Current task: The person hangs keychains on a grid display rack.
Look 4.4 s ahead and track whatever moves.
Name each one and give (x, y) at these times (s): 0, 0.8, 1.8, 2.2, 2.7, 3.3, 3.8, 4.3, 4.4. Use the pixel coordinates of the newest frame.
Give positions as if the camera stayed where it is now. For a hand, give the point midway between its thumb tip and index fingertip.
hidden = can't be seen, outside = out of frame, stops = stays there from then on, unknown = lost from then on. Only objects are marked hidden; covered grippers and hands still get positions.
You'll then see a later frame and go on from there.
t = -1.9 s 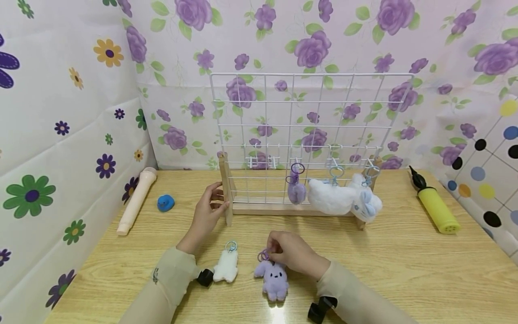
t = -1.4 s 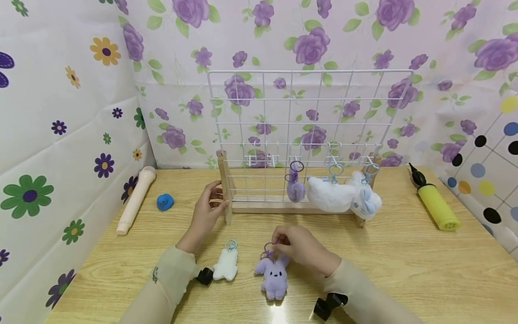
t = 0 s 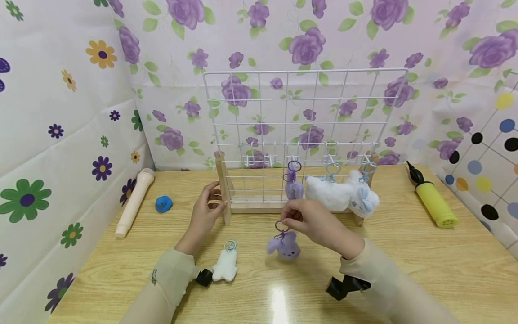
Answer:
purple plush bunny keychain: (286, 247) (279, 220) (275, 188) (277, 190) (270, 191) stops
right hand: (280, 221) (278, 197) (272, 162) (270, 164) (270, 164) (272, 163) (265, 182) (249, 206) (246, 212)

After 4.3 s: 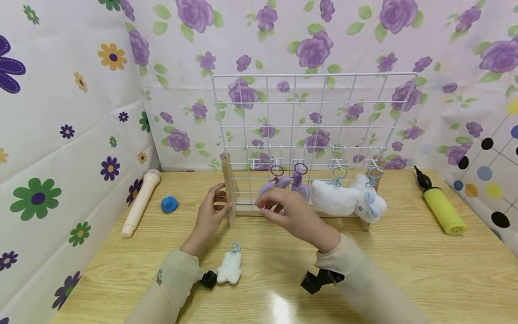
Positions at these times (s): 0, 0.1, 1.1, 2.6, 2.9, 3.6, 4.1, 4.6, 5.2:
small white plush keychain: (230, 266) (230, 266) (230, 266) (230, 268) (230, 269) (233, 270) (251, 248) (252, 232) (252, 204)
right hand: (255, 208) (252, 214) (236, 237) (233, 246) (235, 246) (240, 239) (243, 229) (245, 211) (249, 177)

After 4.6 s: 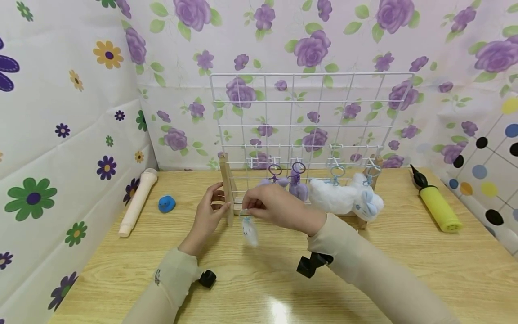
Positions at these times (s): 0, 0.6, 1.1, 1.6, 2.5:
small white plush keychain: (250, 231) (251, 203) (252, 191) stops
right hand: (243, 210) (247, 177) (249, 166) unknown

